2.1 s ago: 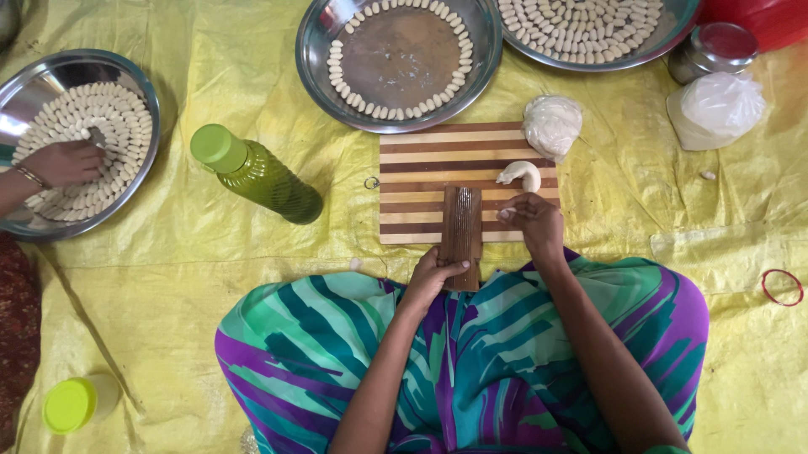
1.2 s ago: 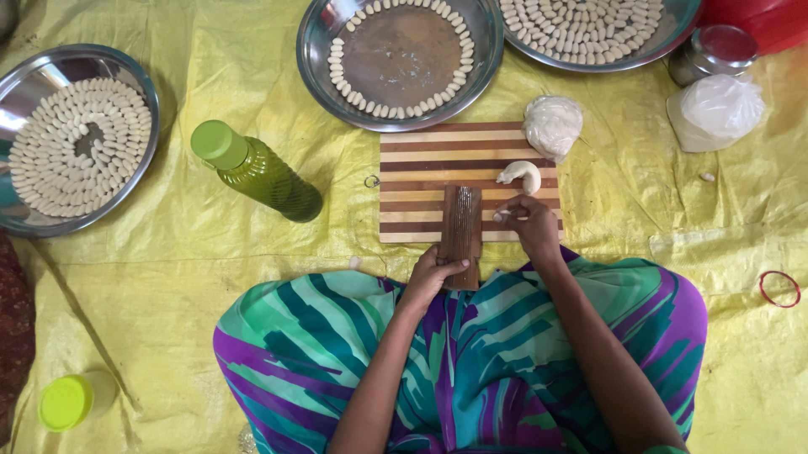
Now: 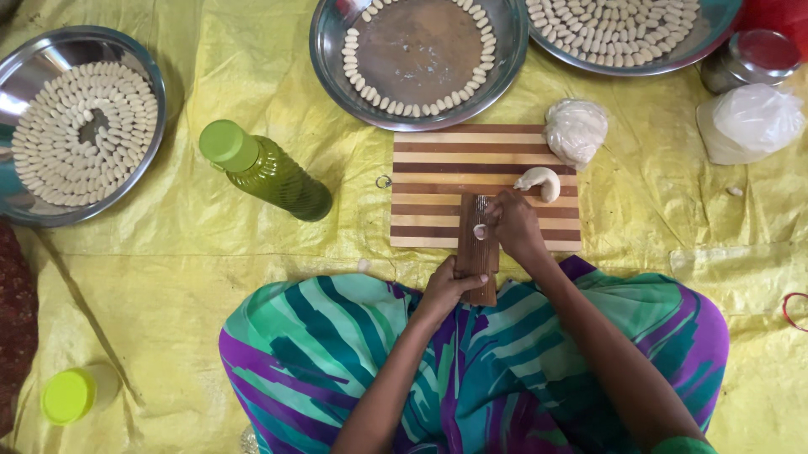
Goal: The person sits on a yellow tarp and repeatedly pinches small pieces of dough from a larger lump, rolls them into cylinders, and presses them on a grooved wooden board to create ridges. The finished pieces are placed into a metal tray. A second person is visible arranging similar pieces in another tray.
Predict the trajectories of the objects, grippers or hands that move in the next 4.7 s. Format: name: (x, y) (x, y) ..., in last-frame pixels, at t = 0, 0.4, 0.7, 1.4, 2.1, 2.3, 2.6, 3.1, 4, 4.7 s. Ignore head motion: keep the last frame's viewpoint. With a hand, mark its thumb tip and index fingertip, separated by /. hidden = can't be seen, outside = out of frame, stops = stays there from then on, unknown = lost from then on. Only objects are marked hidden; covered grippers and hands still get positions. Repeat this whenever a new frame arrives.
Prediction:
lump of dough: (542, 179) (542, 179) (542, 179) (542, 179) (542, 179) (542, 179) (542, 179) (542, 179) (542, 179) (519, 247)
small dough piece: (480, 231) (484, 211) (484, 209) (480, 206) (478, 191) (458, 143) (399, 60) (383, 31) hidden hidden
left hand: (484, 276)/(475, 264) (484, 277)/(474, 265) (483, 275)/(475, 263) (482, 279)/(471, 270) (444, 214)/(430, 203) (414, 182)/(410, 174) (406, 182)/(406, 176) (404, 181)/(403, 171) (413, 183)/(412, 173) (495, 340)/(462, 301)
right hand: (478, 231)/(492, 212) (494, 201)/(495, 196) (497, 210)/(499, 197) (483, 213)/(488, 199) (490, 193)/(482, 187) (472, 144)/(465, 143) (409, 65)/(410, 60) (383, 39)/(388, 36) (557, 204)/(563, 186) (539, 240)/(541, 228)

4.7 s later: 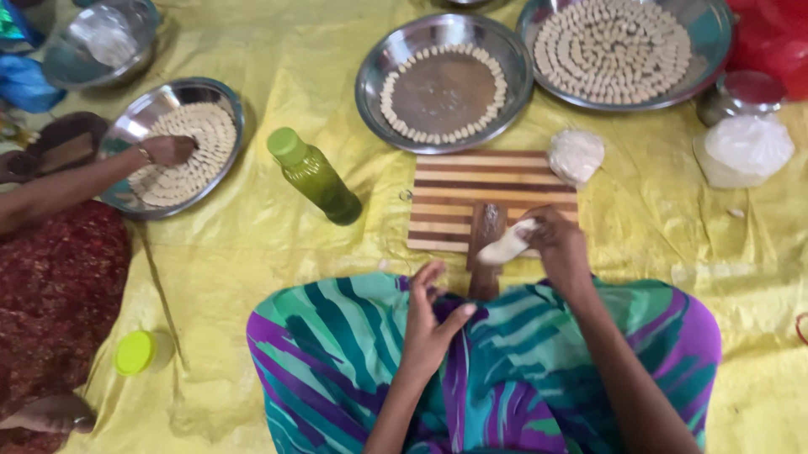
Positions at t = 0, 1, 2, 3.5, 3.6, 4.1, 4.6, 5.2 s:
lump of dough: (508, 243) (465, 282) (489, 285) (500, 262) (525, 260) (429, 276) (486, 315) (484, 299)
left hand: (467, 305)/(441, 270) (459, 282)/(460, 272) (474, 293)/(486, 293) (431, 302)/(448, 245) (430, 306)/(453, 242) (443, 276)/(443, 252) (462, 297)/(495, 316) (494, 313)/(490, 292)
right hand: (522, 235)/(525, 224) (471, 289)/(464, 259) (516, 242)/(505, 254) (489, 256)/(488, 244) (529, 243)/(522, 239) (496, 277)/(473, 256) (490, 264)/(478, 271) (482, 262)/(474, 282)

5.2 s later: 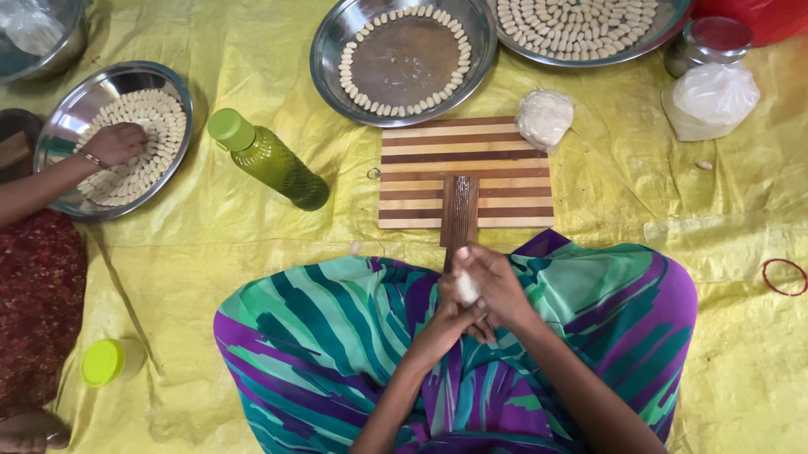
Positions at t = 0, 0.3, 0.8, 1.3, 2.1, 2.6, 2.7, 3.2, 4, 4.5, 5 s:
lump of dough: (467, 288) (480, 271) (479, 298) (474, 281) (495, 291) (488, 285) (493, 283) (487, 293) (467, 255) (431, 223) (406, 200)
left hand: (478, 301)/(474, 280) (478, 298)/(471, 271) (478, 300)/(476, 292) (474, 298)/(480, 303) (465, 291)/(479, 287) (462, 286)/(475, 286) (460, 285)/(472, 278) (464, 287)/(481, 285) (460, 269)/(465, 257) (428, 249)/(404, 216) (426, 258)/(407, 229)
right hand: (462, 250)/(455, 270) (488, 235)/(475, 243) (472, 240)/(472, 262) (464, 244)/(457, 253) (489, 230)/(490, 253) (491, 224)/(487, 246) (495, 223)/(496, 244) (492, 223)/(493, 255) (473, 229)/(468, 234) (398, 183)/(410, 174) (383, 163)/(398, 174)

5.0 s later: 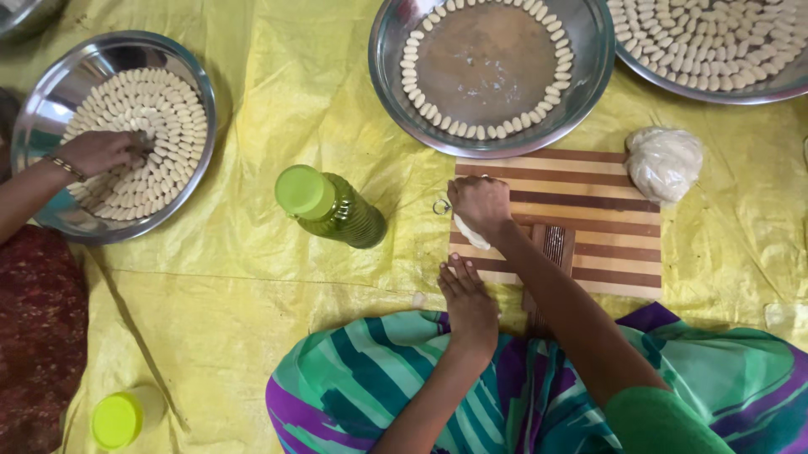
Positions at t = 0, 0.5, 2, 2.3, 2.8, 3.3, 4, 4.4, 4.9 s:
lump of dough: (471, 231) (485, 272) hidden hidden (520, 304) (528, 334) (491, 265) (512, 249) (521, 253)
small dough piece: hidden hidden hidden hidden hidden hidden (635, 276) (597, 279) (544, 308)
left hand: (487, 297)/(466, 260) (489, 297)/(468, 262) (486, 293)/(467, 261) (485, 293)/(467, 261) (511, 278)/(505, 261) (540, 322)/(545, 309) (508, 269)/(498, 252) (530, 269)/(523, 235) (531, 283)/(533, 240)
right hand: (447, 183)/(462, 196) (491, 291)/(479, 269) (477, 213)/(492, 204) (473, 204)/(491, 199) (517, 302)/(521, 280) (537, 349)/(540, 319) (633, 280)/(628, 262) (602, 278)/(600, 271) (540, 312)/(541, 278)

